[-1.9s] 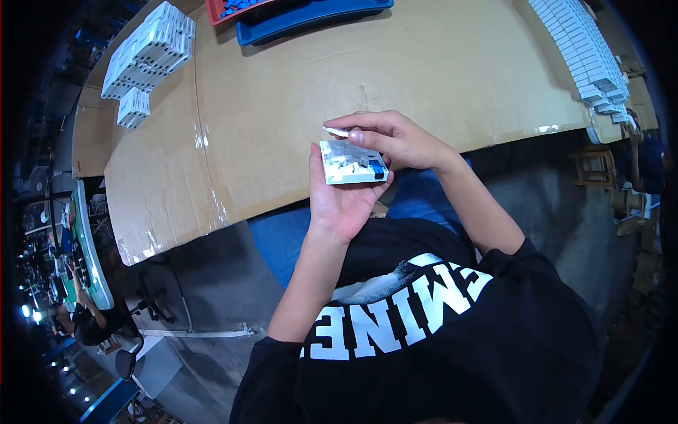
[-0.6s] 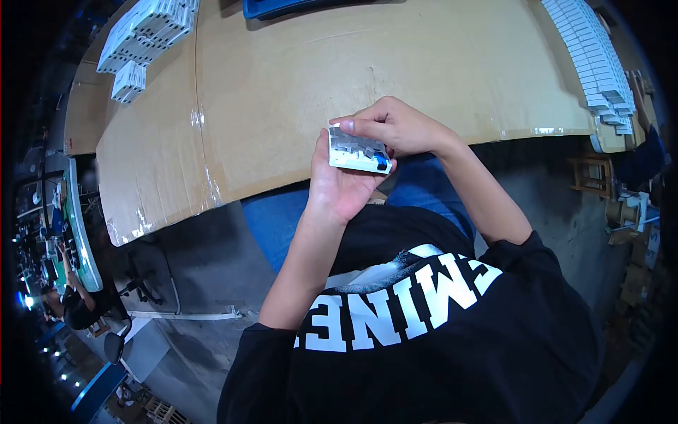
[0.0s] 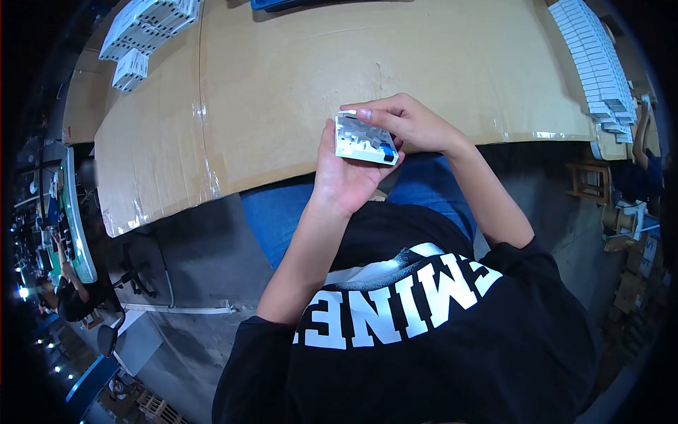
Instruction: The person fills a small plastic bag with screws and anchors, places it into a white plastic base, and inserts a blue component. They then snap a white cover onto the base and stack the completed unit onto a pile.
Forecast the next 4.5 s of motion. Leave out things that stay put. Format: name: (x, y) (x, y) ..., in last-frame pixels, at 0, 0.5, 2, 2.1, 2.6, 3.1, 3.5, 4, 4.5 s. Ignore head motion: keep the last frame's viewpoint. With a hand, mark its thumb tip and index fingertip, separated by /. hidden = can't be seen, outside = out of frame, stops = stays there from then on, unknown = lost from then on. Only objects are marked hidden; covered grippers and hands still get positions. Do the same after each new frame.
white plastic box base: (364, 142) (368, 141) (354, 160) (354, 162) (379, 123) (394, 163) (388, 152) (380, 120) (389, 127)
white plastic cover with logo: (349, 113) (350, 114) (371, 158) (371, 159) (388, 141) (395, 174) (391, 162) (385, 134) (392, 141)
left hand: (335, 119)/(371, 114) (332, 115)/(375, 108) (315, 121)/(372, 116) (314, 120)/(375, 115) (385, 133)/(384, 100) (398, 190)/(403, 147) (397, 178)/(394, 137) (360, 136)/(324, 83) (383, 151)/(370, 118)
right hand: (358, 116)/(345, 115) (360, 118)/(346, 116) (373, 191)/(352, 129) (374, 195)/(350, 131) (423, 117)/(408, 84) (421, 179)/(406, 131) (412, 171)/(399, 127) (404, 145)/(404, 103) (403, 147)/(400, 117)

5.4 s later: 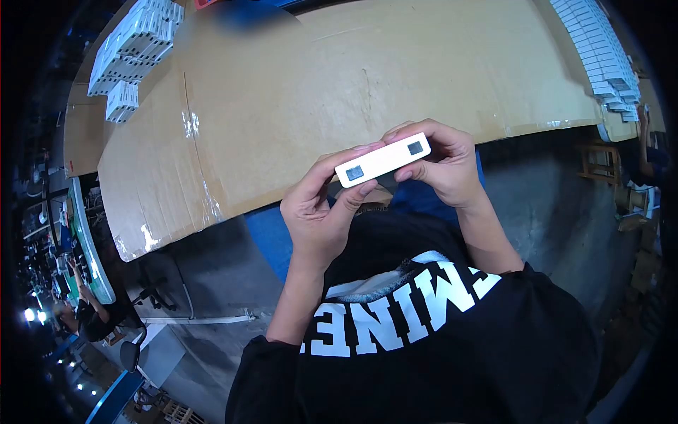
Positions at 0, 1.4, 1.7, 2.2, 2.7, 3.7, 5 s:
white plastic box base: (382, 159) (355, 137) (369, 130) (364, 129) (366, 131) (360, 130) (367, 133)
white plastic cover with logo: (385, 169) (366, 155) (366, 151) (365, 153) (367, 152) (362, 150) (373, 150)
left hand: (375, 185)/(363, 153) (349, 160)/(337, 144) (342, 152)/(307, 122) (358, 156)/(344, 133) (362, 156)/(348, 135) (348, 149)/(337, 133) (351, 144)/(323, 109)
right hand: (394, 176)/(390, 141) (379, 161)/(373, 126) (389, 153)/(382, 121) (385, 144)/(377, 128) (384, 146)/(375, 135) (389, 141)/(381, 123) (387, 146)/(385, 119)

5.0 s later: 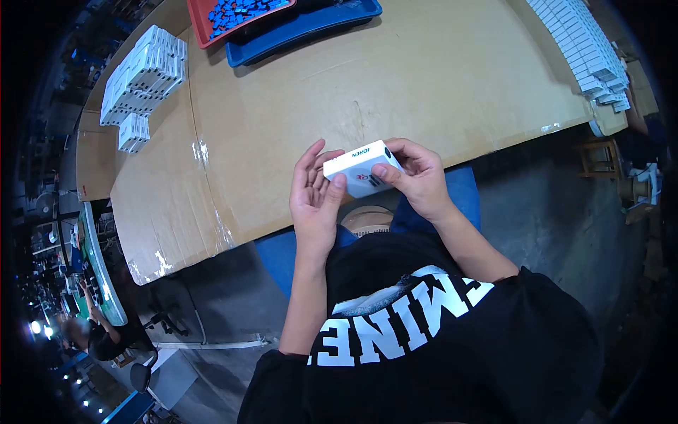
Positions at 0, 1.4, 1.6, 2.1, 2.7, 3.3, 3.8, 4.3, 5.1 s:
white plastic box base: (358, 162) (370, 180) (374, 185) (389, 179) (529, 142) (635, 126) (630, 102) (625, 89) hidden
white plastic cover with logo: (364, 177) (386, 179) (390, 181) (399, 187) (530, 142) (635, 126) (630, 102) hidden hidden
left hand: (344, 173)/(318, 143) (357, 184)/(380, 177) (362, 196)/(367, 177) (413, 207)/(376, 158) (528, 177)/(526, 138) (573, 126)/(574, 103) (572, 132)/(569, 104) stops
right hand: (376, 172)/(373, 148) (397, 142)/(364, 147) (395, 149)/(371, 144) (386, 218)/(408, 144) (541, 140)/(530, 137) (637, 131)/(638, 133) (632, 103)/(631, 106) (631, 87)/(627, 88) (627, 111)/(625, 108)

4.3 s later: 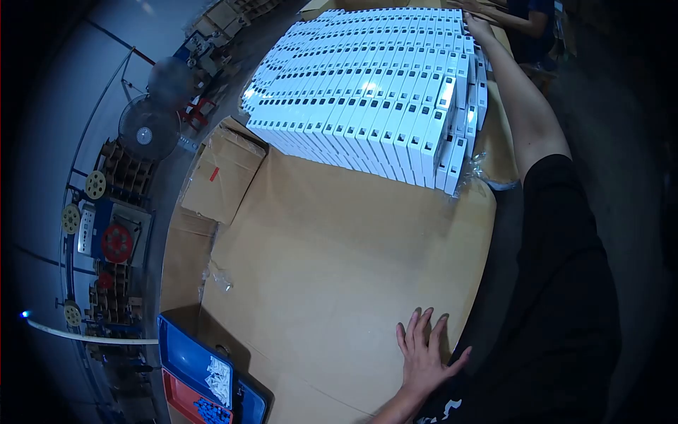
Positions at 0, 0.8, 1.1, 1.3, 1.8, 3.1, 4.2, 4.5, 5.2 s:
left hand: (470, 349)/(445, 317) (468, 353)/(438, 324) (443, 399)/(433, 389) outside outside outside outside outside outside
right hand: (462, 11)/(462, 17) (518, 105)/(510, 98) (497, 308)/(492, 299) (448, 388)/(442, 385) outside outside outside outside outside

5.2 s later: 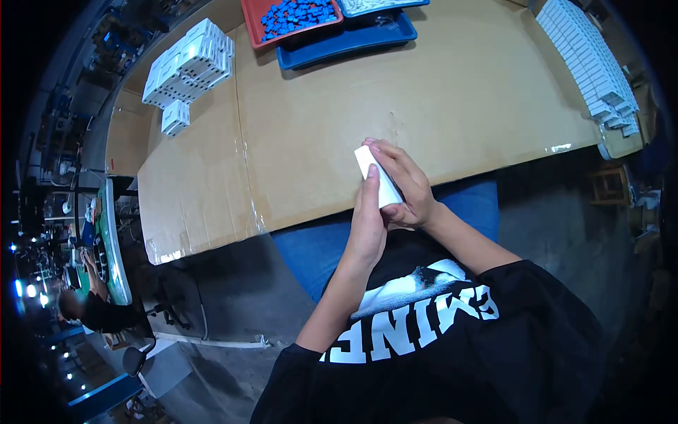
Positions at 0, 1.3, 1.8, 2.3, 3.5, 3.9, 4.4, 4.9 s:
white plastic box with cover: (378, 177) (378, 167) (356, 168) (347, 163) (361, 169) (360, 183) (361, 188) (362, 173)
left hand: (365, 167)/(390, 165) (369, 160)/(388, 162) (352, 162)/(344, 143) (351, 165)/(327, 145) (373, 191)/(345, 142) (361, 199)/(346, 153) (357, 203)/(349, 158) (361, 198)/(338, 142)
right hand: (383, 216)/(374, 148) (396, 188)/(381, 150) (371, 178)/(361, 152) (367, 184)/(357, 151) (366, 181)/(360, 152) (370, 193)/(364, 160) (374, 196)/(364, 165) (386, 183)/(370, 154)

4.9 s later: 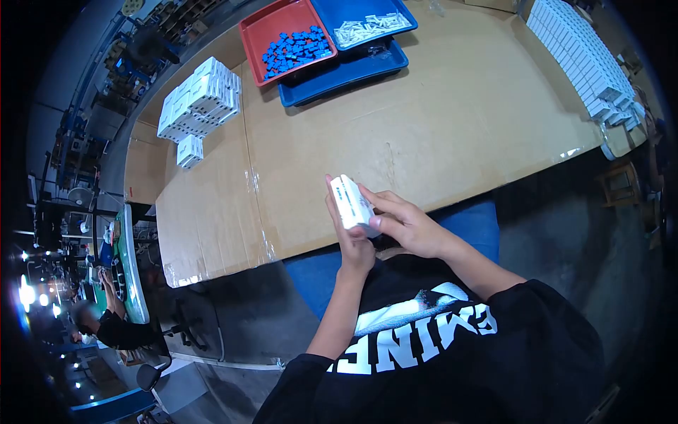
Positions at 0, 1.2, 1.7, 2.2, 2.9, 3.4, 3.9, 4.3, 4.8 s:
white plastic box with cover: (354, 207) (376, 189) (353, 199) (357, 201) (360, 198) (352, 193) (350, 195) (354, 203) (355, 194)
left hand: (350, 231)/(334, 178) (396, 202)/(373, 177) (348, 196)/(362, 190) (353, 198)/(369, 200) (353, 194)/(348, 180) (343, 195)/(339, 173) (342, 206)/(336, 170) (342, 208)/(342, 173) (363, 213)/(324, 170)
right hand: (376, 215)/(364, 188) (406, 175)/(376, 160) (374, 218)/(366, 190) (376, 219)/(369, 198) (374, 190)/(365, 188) (363, 218)/(357, 187) (366, 221)/(359, 192) (370, 220)/(364, 195) (369, 191)/(356, 186)

